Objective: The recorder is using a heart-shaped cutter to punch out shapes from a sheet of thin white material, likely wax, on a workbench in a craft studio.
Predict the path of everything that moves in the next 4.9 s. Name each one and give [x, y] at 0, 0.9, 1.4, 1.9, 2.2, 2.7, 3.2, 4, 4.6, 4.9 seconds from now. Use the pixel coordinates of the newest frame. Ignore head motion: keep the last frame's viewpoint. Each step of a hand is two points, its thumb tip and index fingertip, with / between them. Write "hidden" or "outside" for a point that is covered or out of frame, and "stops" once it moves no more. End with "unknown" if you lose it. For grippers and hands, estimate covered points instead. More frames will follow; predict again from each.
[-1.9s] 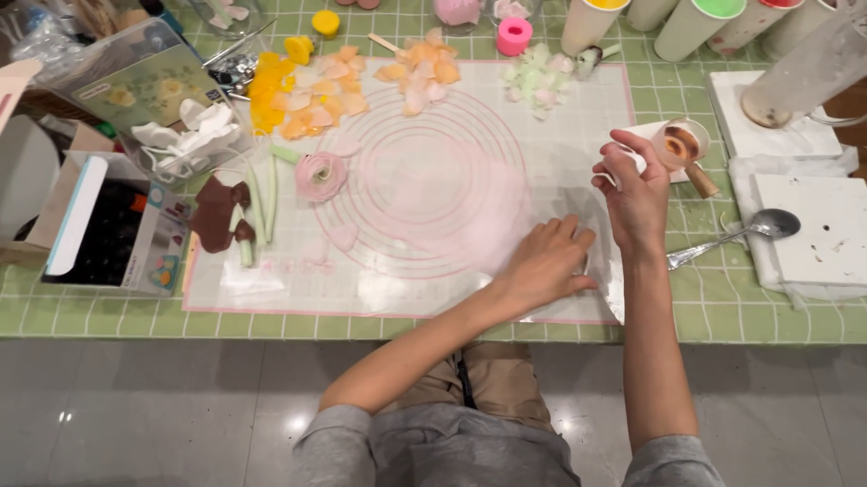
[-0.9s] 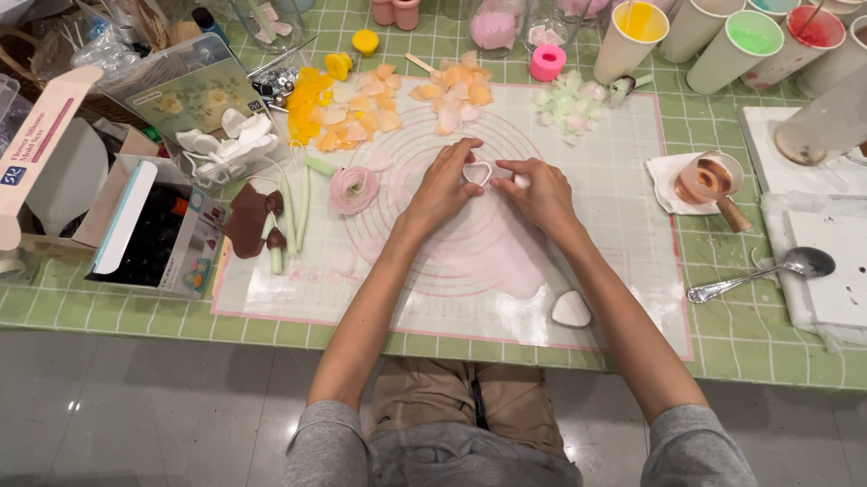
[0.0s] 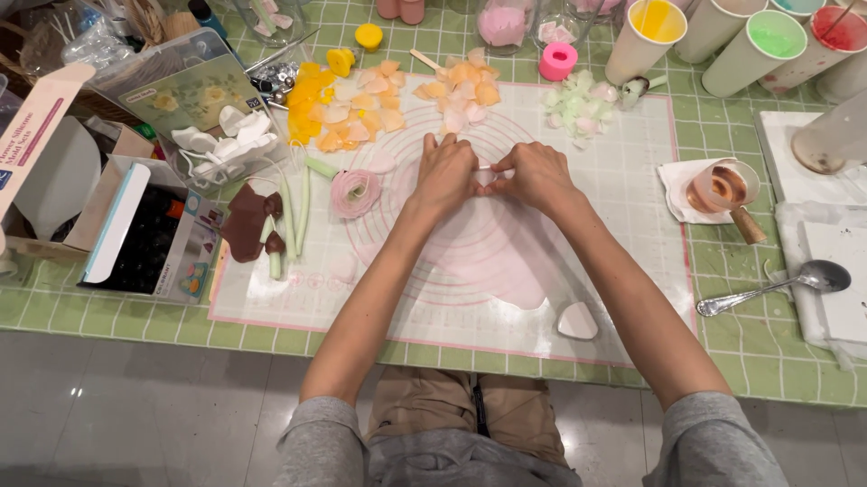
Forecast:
white petal mold half: hidden [522, 177] [563, 201] [567, 208] [583, 212] stops
left hand: [480, 191]/[469, 175] [476, 184]/[470, 167] [487, 195]/[487, 166] [486, 196]/[485, 169] [488, 191]/[489, 162] [492, 196]/[492, 164] [488, 195]/[490, 160] [480, 189]/[478, 175] [476, 193]/[487, 164] [474, 188]/[475, 176]
right hand: [484, 197]/[496, 171] [492, 194]/[500, 168] [533, 202]/[539, 183] [538, 205]/[542, 186] [555, 207]/[559, 183] [556, 207]/[563, 185] stops

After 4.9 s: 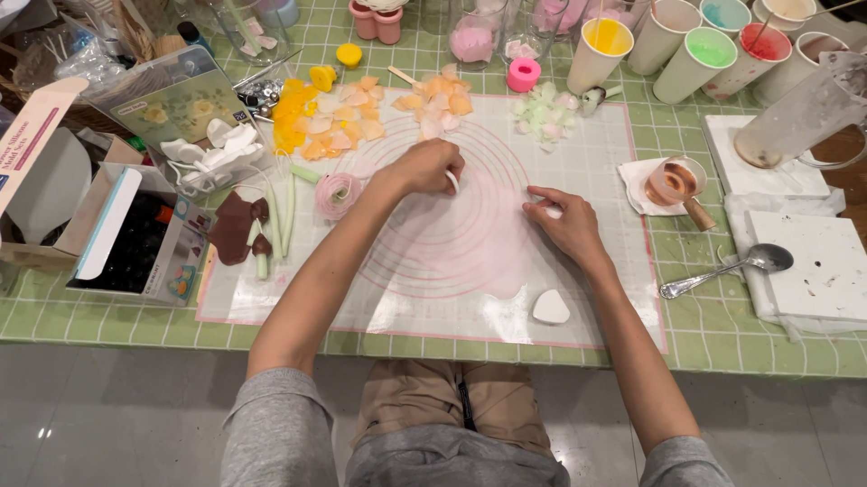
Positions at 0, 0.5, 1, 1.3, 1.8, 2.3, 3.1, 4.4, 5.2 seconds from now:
white heart-shaped cutter: [451, 180] [484, 169] [534, 201] [556, 210] [594, 271] hidden hidden hidden hidden
white petal mold half: [550, 307] [550, 307] [550, 307] [550, 307] [550, 307] [550, 307] [550, 307] [582, 251] [574, 248]
white petal mold half: [553, 211] [555, 208] [585, 218] [602, 225] [664, 240] [591, 240] [553, 255] [589, 265] [572, 259]
thin pale pink wax petal: hidden [483, 168] [533, 200] [557, 209] [627, 218] [590, 221] [555, 249] hidden hidden
left hand: [448, 192]/[449, 181] [493, 167]/[499, 164] [533, 199]/[551, 195] [558, 200]/[566, 191] [577, 266]/[599, 241] [575, 215]/[571, 216] [538, 236]/[542, 233] [592, 274]/[584, 232] [565, 264]/[563, 237]
right hand: [527, 209]/[531, 192] [526, 199]/[526, 179] [547, 209]/[547, 184] [576, 207]/[569, 207] [647, 218]/[639, 222] [621, 222]/[581, 212] [578, 237]/[545, 235] [617, 247]/[578, 231] [584, 263]/[584, 234]

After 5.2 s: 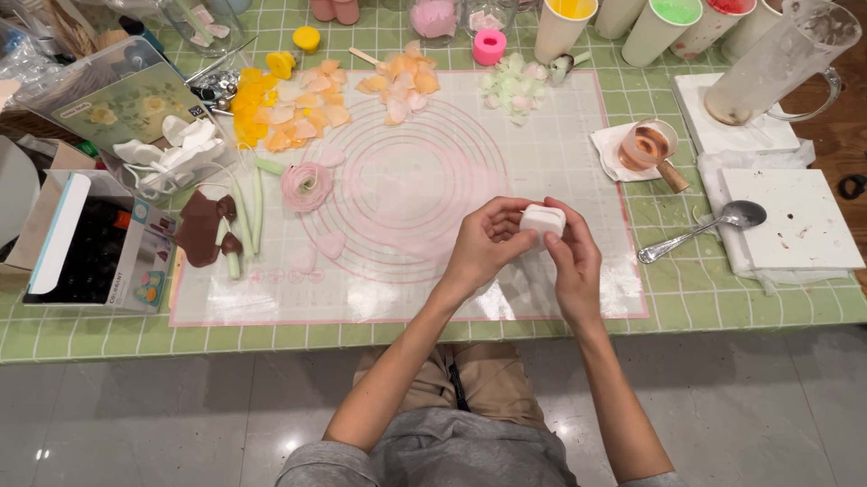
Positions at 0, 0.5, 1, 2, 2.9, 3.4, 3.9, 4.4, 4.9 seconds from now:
white petal mold half: [543, 218] [531, 238] [525, 236] [504, 225] [480, 217] [471, 223] [471, 214] [480, 208] [487, 207]
white petal mold half: [542, 229] [531, 250] [525, 248] [503, 238] [478, 231] [473, 229] [469, 228] [498, 212] [536, 214]
left hand: [534, 234]/[532, 207] [526, 249]/[520, 236] [520, 247]/[516, 233] [500, 233]/[500, 218] [473, 230]/[474, 209] [464, 215]/[464, 213] [465, 222]/[468, 206] [476, 226]/[467, 188] [495, 225]/[492, 197]
right hand: [554, 232]/[553, 203] [537, 250]/[539, 241] [535, 244]/[532, 233] [507, 238]/[503, 228] [485, 232]/[478, 220] [472, 235]/[467, 225] [478, 231]/[472, 215] [488, 228]/[488, 189] [537, 224]/[530, 193]

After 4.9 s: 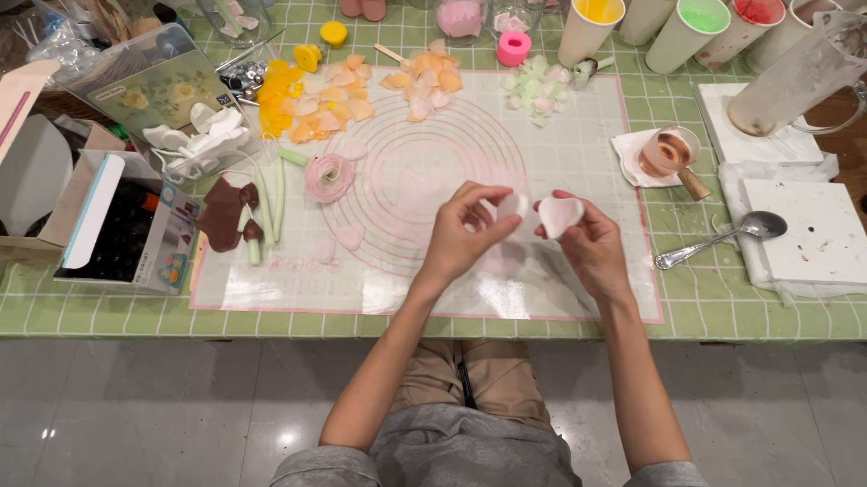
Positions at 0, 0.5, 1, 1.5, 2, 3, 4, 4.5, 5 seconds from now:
white heart-shaped cutter: [588, 251] [588, 251] [588, 251] [588, 251] [588, 251] [482, 169] [476, 164] stops
white petal mold half: [512, 207] [552, 293] stops
white petal mold half: [559, 216] [580, 229] [537, 234] [549, 207] [622, 212] [585, 201] hidden hidden hidden
thin pale pink wax petal: [558, 214] [580, 225] [532, 233] [429, 147] [411, 143] [380, 137] stops
left hand: [520, 225]/[518, 198] [546, 219]/[550, 207] [537, 228]/[524, 220] [423, 143]/[413, 137] [393, 122]/[383, 107] [486, 196]/[481, 160] [473, 187]/[475, 157] [471, 186]/[475, 161] [474, 184]/[471, 164]
right hand: [561, 227]/[554, 195] [601, 238]/[578, 209] [537, 246]/[532, 214] [545, 225]/[544, 189] [647, 198]/[619, 185] [561, 191]/[560, 190] [483, 190]/[491, 163] stops

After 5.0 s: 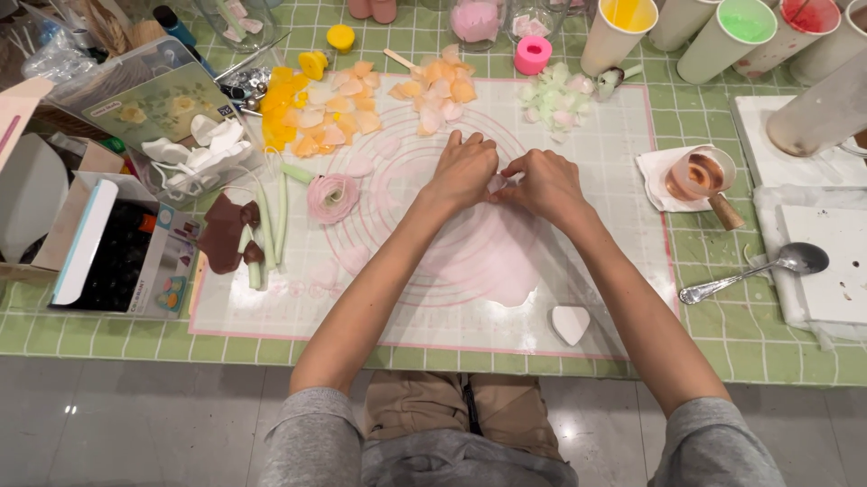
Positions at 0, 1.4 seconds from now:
right hand: [496, 202]/[509, 177] [537, 196]/[540, 176]

